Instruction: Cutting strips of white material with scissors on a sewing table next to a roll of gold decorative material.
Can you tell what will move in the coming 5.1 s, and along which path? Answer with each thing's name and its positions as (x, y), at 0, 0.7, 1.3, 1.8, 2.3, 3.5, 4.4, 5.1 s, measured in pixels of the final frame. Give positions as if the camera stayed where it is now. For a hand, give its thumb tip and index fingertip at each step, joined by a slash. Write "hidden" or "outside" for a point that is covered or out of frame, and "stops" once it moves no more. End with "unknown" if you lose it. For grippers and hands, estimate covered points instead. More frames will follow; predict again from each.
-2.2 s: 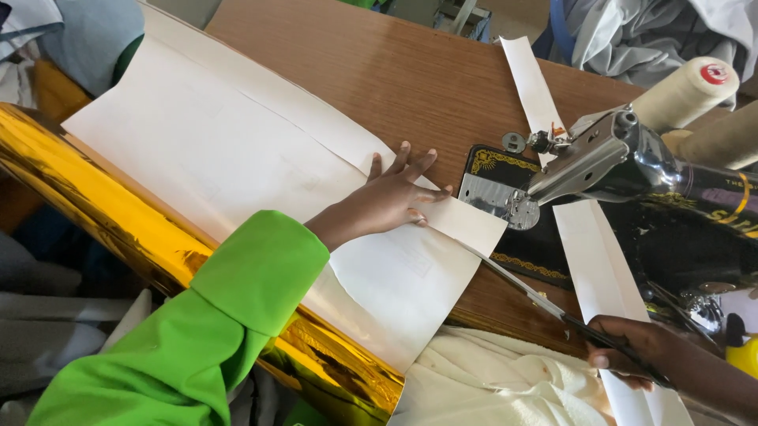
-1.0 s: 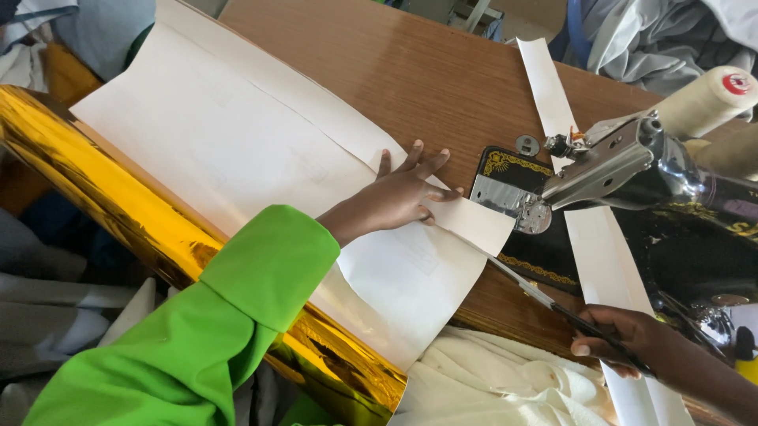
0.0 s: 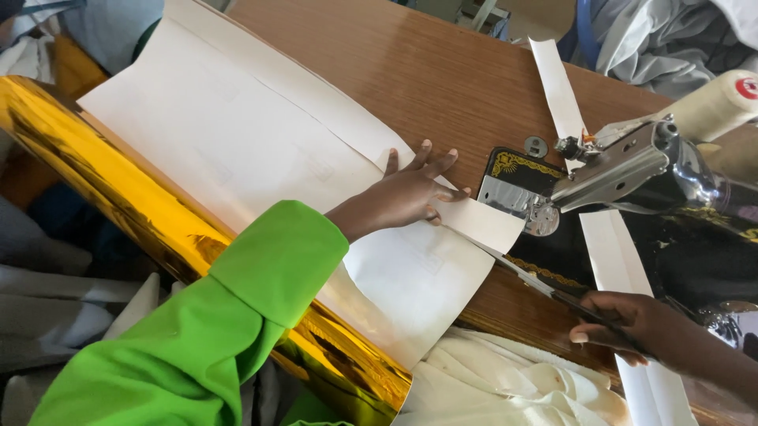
black-handled scissors: (545, 289) (547, 296) (540, 296) (529, 288) (528, 286) (512, 283) stops
gold foil roll with unrolled white-backed sheet: (258, 172) (258, 166) (255, 158) (253, 161) (253, 161) (256, 165) (265, 152) (266, 151)
long white template strip: (361, 134) (360, 129) (361, 129) (359, 130) (362, 130) (345, 131) (354, 133) (356, 135)
left hand: (433, 217)/(469, 196) (435, 210)/(465, 195) (437, 209)/(469, 193) (437, 210)/(467, 192) (438, 201)/(466, 190) (424, 183)/(434, 156) (397, 188)/(435, 164) (400, 181)/(440, 172)
right hand: (570, 335)/(582, 346) (568, 342)/(592, 353) (571, 340)/(578, 345) (554, 327)/(553, 331) (556, 327)/(556, 332) (519, 318)/(548, 326) (518, 319)/(538, 332) (516, 324)/(537, 335)

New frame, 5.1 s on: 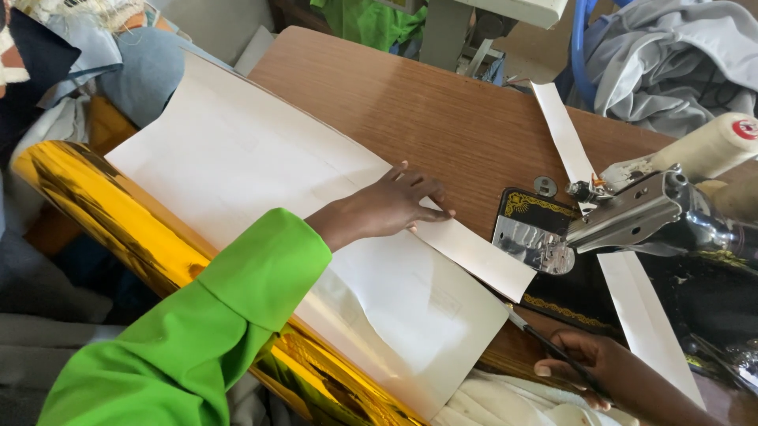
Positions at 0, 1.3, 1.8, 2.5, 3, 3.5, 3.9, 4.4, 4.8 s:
black-handled scissors: (526, 328) (519, 324) (520, 327) (515, 321) (508, 314) (504, 303) (498, 298) (497, 300) (524, 322)
gold foil roll with unrolled white-backed sheet: (282, 199) (289, 197) (288, 197) (307, 244) (314, 254) (315, 251) stops
long white template strip: (367, 181) (371, 176) (370, 176) (367, 171) (367, 169) (362, 166) stops
right hand: (534, 366)/(557, 378) (528, 363)/(553, 375) (529, 367)/(547, 377) (527, 357)/(537, 365) (523, 347)/(536, 361) (524, 344)/(543, 354) (512, 335)/(533, 340) (508, 337)/(525, 341) (555, 364)/(549, 369)

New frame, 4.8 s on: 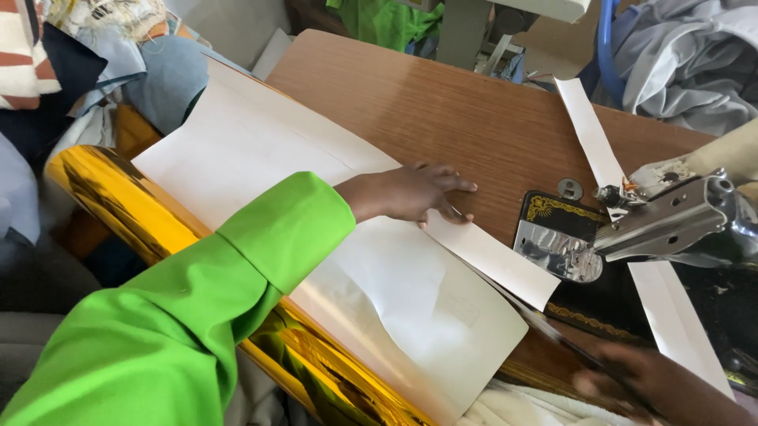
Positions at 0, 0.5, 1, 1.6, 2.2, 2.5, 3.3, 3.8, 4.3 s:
black-handled scissors: (547, 329) (556, 249) (463, 216) (469, 215) (476, 215) (483, 204) (555, 328) (509, 290) (504, 295)
gold foil roll with unrolled white-backed sheet: (335, 252) (338, 251) (306, 205) (311, 232) (332, 268) (344, 279) (337, 285) stops
long white template strip: (381, 164) (382, 166) (381, 172) (390, 182) (395, 196) (389, 186) (398, 189) stops
left hand: (418, 220)/(468, 222) (418, 225)/(466, 220) (418, 210)/(459, 209) (367, 178)/(384, 165) (411, 206)/(388, 172) (424, 220)/(401, 172) (417, 222)/(418, 216) (412, 208)/(408, 222) (405, 213)/(408, 218)
right hand: (581, 373)/(574, 378) (515, 309)/(533, 306) (459, 276)/(478, 257) (459, 273)/(479, 258) (465, 270)/(474, 260) (476, 268)/(487, 258) (622, 362)/(625, 389) (546, 313)/(547, 340) (526, 321)/(540, 344)

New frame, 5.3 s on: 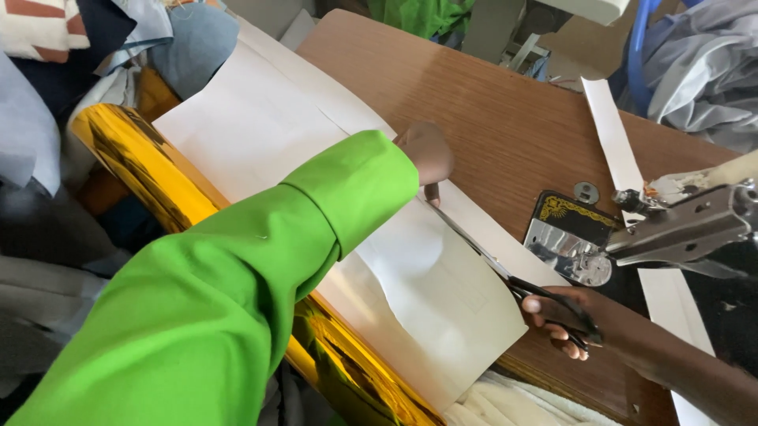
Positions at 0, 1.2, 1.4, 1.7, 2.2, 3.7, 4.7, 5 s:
black-handled scissors: (502, 272) (489, 265) (491, 272) (478, 251) (469, 243) (437, 207) (428, 194) (431, 192)
gold foil roll with unrolled white-backed sheet: (352, 260) (345, 257) (344, 258) (342, 250) (336, 248) (333, 232) stops
long white template strip: (420, 178) (406, 169) (406, 171) (405, 166) (408, 166) (412, 162) (418, 160) (420, 158)
left hand: (433, 213)/(415, 185) (409, 190)/(413, 177) (412, 192)/(413, 179) (426, 186)/(407, 161) (414, 179)/(394, 160) (408, 143)/(401, 145) (405, 147)/(406, 152) (402, 144)/(406, 153)
right hand: (530, 301)/(541, 322) (516, 288)/(525, 319) (521, 297)/(522, 319) (505, 268)/(517, 305) (484, 266)/(508, 293) (446, 225)/(466, 249) (436, 203)/(461, 231) (439, 207)/(463, 226)

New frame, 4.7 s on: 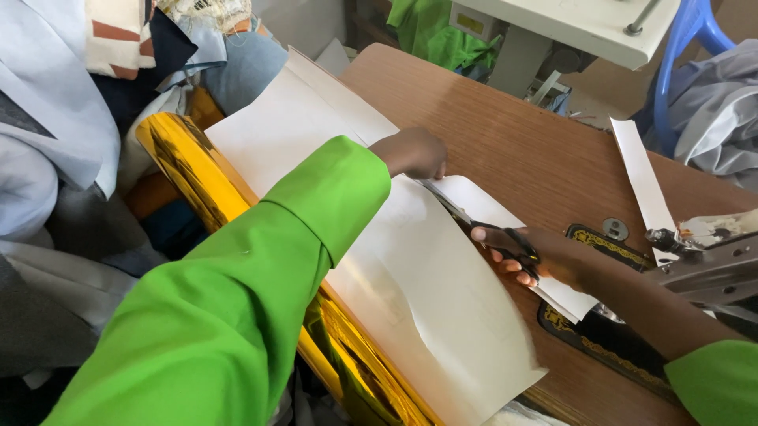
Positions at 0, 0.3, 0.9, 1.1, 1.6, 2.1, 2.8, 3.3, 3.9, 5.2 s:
black-handled scissors: (464, 220) (465, 218) (465, 214) (466, 217) (531, 267) (542, 212) stops
long white template strip: (450, 187) (452, 185) (453, 185) (452, 186) (440, 188) (444, 192) (448, 185) (455, 207) (454, 206) (453, 213)
left hand: (438, 174)/(438, 178) (435, 170)/(438, 179) (437, 170)/(437, 174) (440, 172)/(439, 174) (436, 162)/(424, 172) (428, 176)/(433, 178) (389, 151)/(404, 138) (400, 161)/(404, 149) (375, 146)/(388, 124) (407, 173)/(382, 128)
right hand: (472, 230)/(495, 259) (473, 233)/(494, 253) (473, 244)/(500, 253) (473, 246)/(497, 257) (534, 307)/(565, 320) (525, 255)/(542, 242) (423, 231)/(437, 199) (435, 257)/(446, 221) (441, 269)/(455, 232) (440, 269)/(453, 231)

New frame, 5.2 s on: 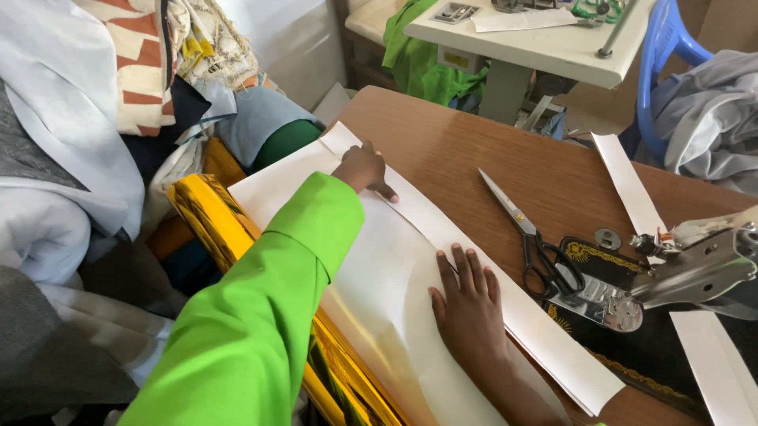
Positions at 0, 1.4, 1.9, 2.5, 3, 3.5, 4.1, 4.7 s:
black-handled scissors: (531, 232) (508, 273) (520, 307) (462, 265) (463, 267) (458, 258) (454, 258) (444, 250)
left hand: (399, 202)/(375, 162) (400, 203)/(388, 185) (408, 203)/(387, 181) (406, 206)/(391, 183) (403, 202)/(388, 184) (402, 197)/(384, 176) (389, 191)/(377, 170) (389, 192)/(378, 167)
right hand: (433, 291)/(443, 254) (534, 279)/(527, 315) (548, 312)/(567, 352) (479, 270)/(496, 305) (488, 284)/(485, 299) (466, 262)/(482, 293) (468, 272)/(484, 294) (453, 260)/(469, 281)

